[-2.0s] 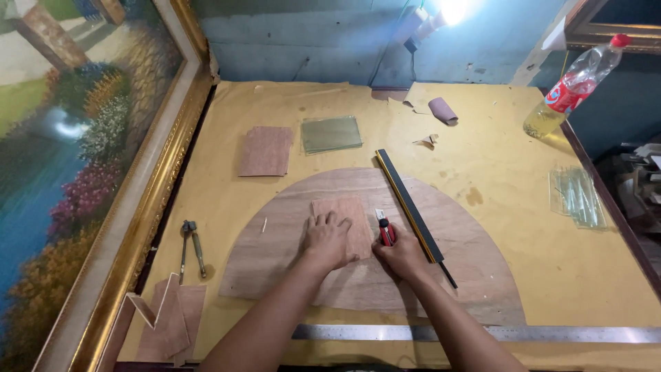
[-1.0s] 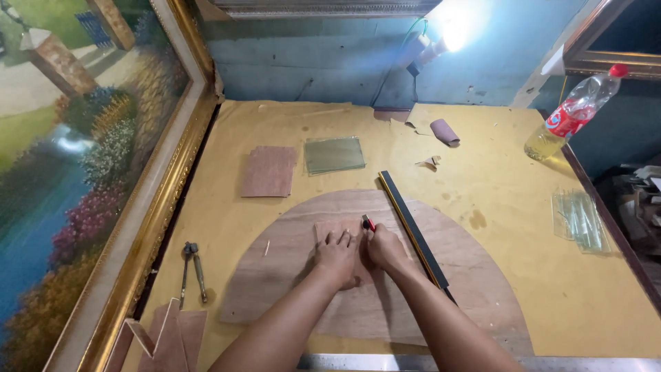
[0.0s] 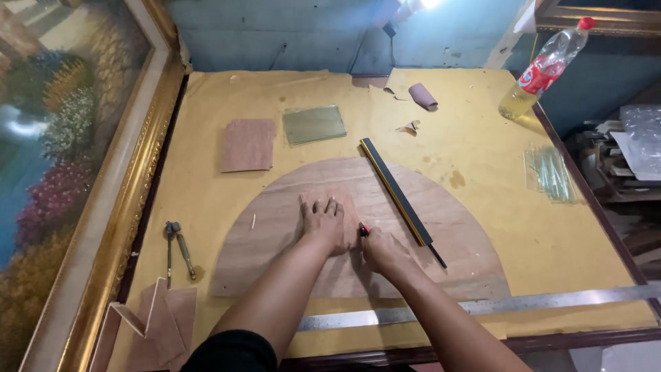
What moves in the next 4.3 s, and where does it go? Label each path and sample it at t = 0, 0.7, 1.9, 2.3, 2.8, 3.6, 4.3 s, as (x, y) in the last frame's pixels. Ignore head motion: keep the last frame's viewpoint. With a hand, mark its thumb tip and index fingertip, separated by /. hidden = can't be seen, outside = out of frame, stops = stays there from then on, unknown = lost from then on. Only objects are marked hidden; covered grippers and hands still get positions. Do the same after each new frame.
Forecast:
red utility knife: (364, 231) (384, 240) (359, 207) (375, 259) (389, 226) (404, 223) (415, 200)
small plywood rectangle: (328, 220) (330, 219) (326, 219) (328, 219) (331, 219) (341, 223) (357, 232)
left hand: (350, 243)/(338, 205) (346, 248)/(339, 207) (345, 241)/(339, 205) (343, 243)/(339, 207) (335, 229)/(303, 212) (326, 230)/(329, 226) (335, 234)/(345, 220)
right hand: (364, 250)/(374, 244) (388, 247)/(399, 251) (349, 224)/(360, 229) (364, 294)/(382, 272) (369, 227)/(374, 227) (379, 229)/(381, 230) (386, 201)/(389, 210)

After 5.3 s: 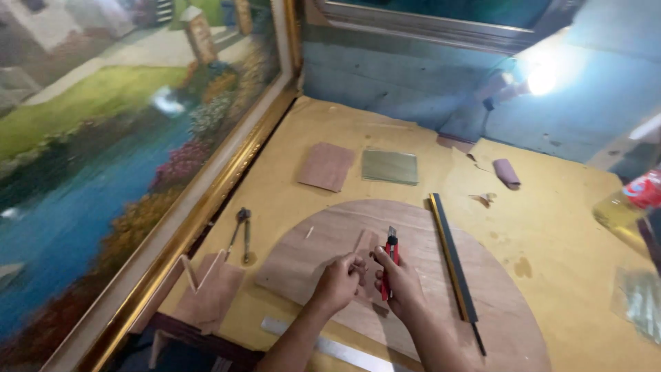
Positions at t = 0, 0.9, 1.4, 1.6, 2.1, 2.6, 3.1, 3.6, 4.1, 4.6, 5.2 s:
red utility knife: (389, 263) (401, 263) (441, 274) (523, 315) (557, 342) stops
small plywood rectangle: (366, 267) (372, 266) (372, 266) (373, 266) (382, 268) (363, 258) (327, 161) (332, 168) (355, 175) (349, 239) (308, 246)
stack of plywood rectangles: (326, 166) (326, 166) (326, 166) (326, 166) (326, 166) (326, 166) (326, 166) (331, 171) (358, 171) (350, 231) (306, 247)
left hand: (355, 270)/(366, 268) (223, 241)/(241, 260) (341, 240)/(335, 255) (363, 251)/(356, 250) (371, 254)/(358, 249) (347, 253)/(352, 248) (324, 154)/(310, 148) (334, 166)/(309, 154) (353, 178)/(347, 159) (346, 244)/(335, 227) (313, 238)/(292, 224)
right hand: (377, 248)/(376, 252) (386, 261)/(387, 266) (436, 276)/(435, 271) (514, 317)/(526, 312) (446, 282)/(445, 276) (404, 254)/(394, 253) (405, 258)/(408, 255) (405, 257)/(409, 256) (406, 258)/(407, 255) (375, 245)/(379, 219) (368, 251)/(367, 242)

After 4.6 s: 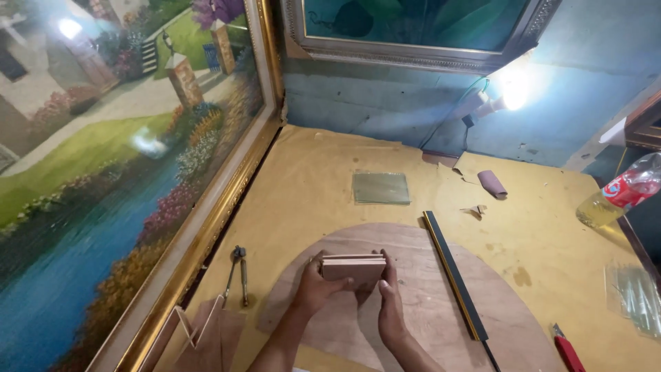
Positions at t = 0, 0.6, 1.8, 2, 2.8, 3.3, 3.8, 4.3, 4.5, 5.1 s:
small plywood rectangle: (353, 273) (311, 283) (371, 283) (343, 275) (318, 277) (320, 280) hidden hidden hidden hidden
stack of plywood rectangles: (353, 266) (310, 286) (376, 283) (348, 276) (318, 280) (321, 283) hidden hidden hidden hidden
black and gold frame moulding strip: (455, 275) (455, 275) (534, 274) (478, 259) (522, 271) stops
left hand: (352, 280)/(338, 263) (317, 277)/(293, 263) (377, 264)/(346, 264) (342, 260)/(322, 258) (323, 267)/(302, 253) (326, 230)/(315, 244) (371, 186)/(362, 179) (386, 198)/(379, 168) (390, 198)/(380, 163) (397, 195)/(374, 169)
right hand: (383, 280)/(382, 251) (374, 283)/(371, 273) (565, 307)/(559, 305) (486, 298)/(487, 293) (539, 302)/(542, 297) (451, 259)/(453, 267) (451, 256)/(455, 268) (448, 260)/(457, 271) (448, 261)/(456, 271) (446, 233)/(445, 247)

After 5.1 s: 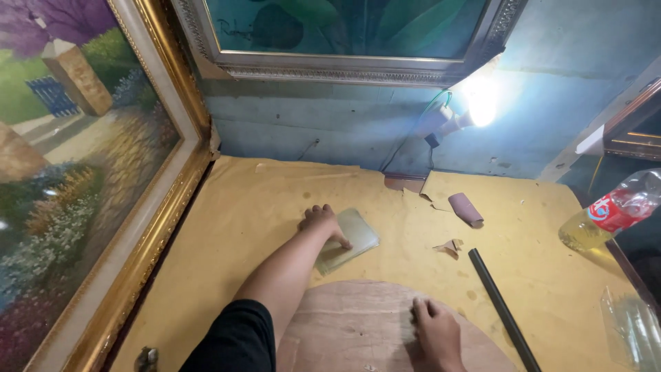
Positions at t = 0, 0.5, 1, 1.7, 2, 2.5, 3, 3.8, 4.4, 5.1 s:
stack of rectangular glass panes: (346, 241) (345, 242) (333, 231) outside (340, 370) outside (322, 370) stops
left hand: (353, 248)/(324, 212) (338, 230)/(318, 225) (330, 228)/(324, 229) outside outside/(276, 358) outside outside outside outside outside/(414, 360)
right hand: (417, 301)/(416, 322) (366, 245)/(366, 247) (356, 246)/(357, 246) outside outside outside outside outside outside (537, 319)/(527, 311)

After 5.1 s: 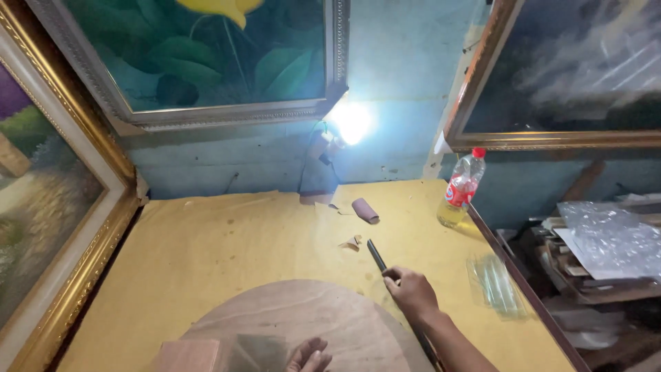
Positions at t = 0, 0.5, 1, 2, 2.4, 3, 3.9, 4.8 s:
single clear glass pane: hidden hidden (315, 363) outside outside outside (340, 367) (343, 371)
curled purple sandpaper: (366, 211) (366, 207) (380, 254) (368, 336) (351, 338) (361, 330) (350, 331) (365, 325)
right hand: (386, 280)/(383, 277) (370, 209)/(375, 197) (381, 266)/(381, 256) (384, 366)/(364, 329) (365, 361)/(342, 329) (372, 350)/(357, 315) (347, 349)/(342, 314) (361, 340)/(366, 311)

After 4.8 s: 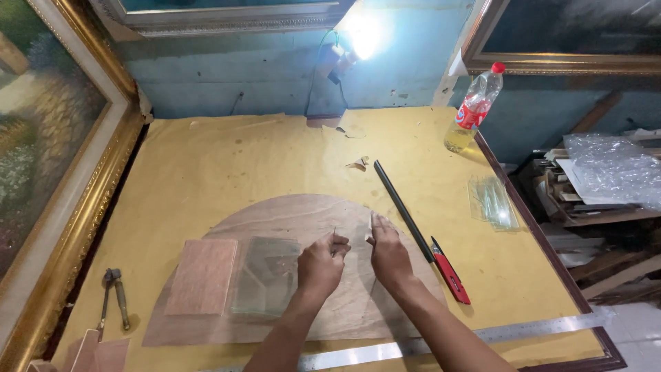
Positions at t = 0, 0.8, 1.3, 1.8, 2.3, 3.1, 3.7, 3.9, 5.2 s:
curled purple sandpaper: (372, 228) (373, 228) (340, 235) (360, 231) (372, 228) (355, 232) (367, 232) (351, 235) (372, 232)
right hand: (368, 239)/(374, 215) (372, 238)/(373, 213) (338, 249)/(331, 219) (359, 241)/(358, 215) (370, 238)/(371, 213) (357, 245)/(351, 213) (369, 243)/(363, 214) (355, 255)/(344, 221) (373, 245)/(371, 213)

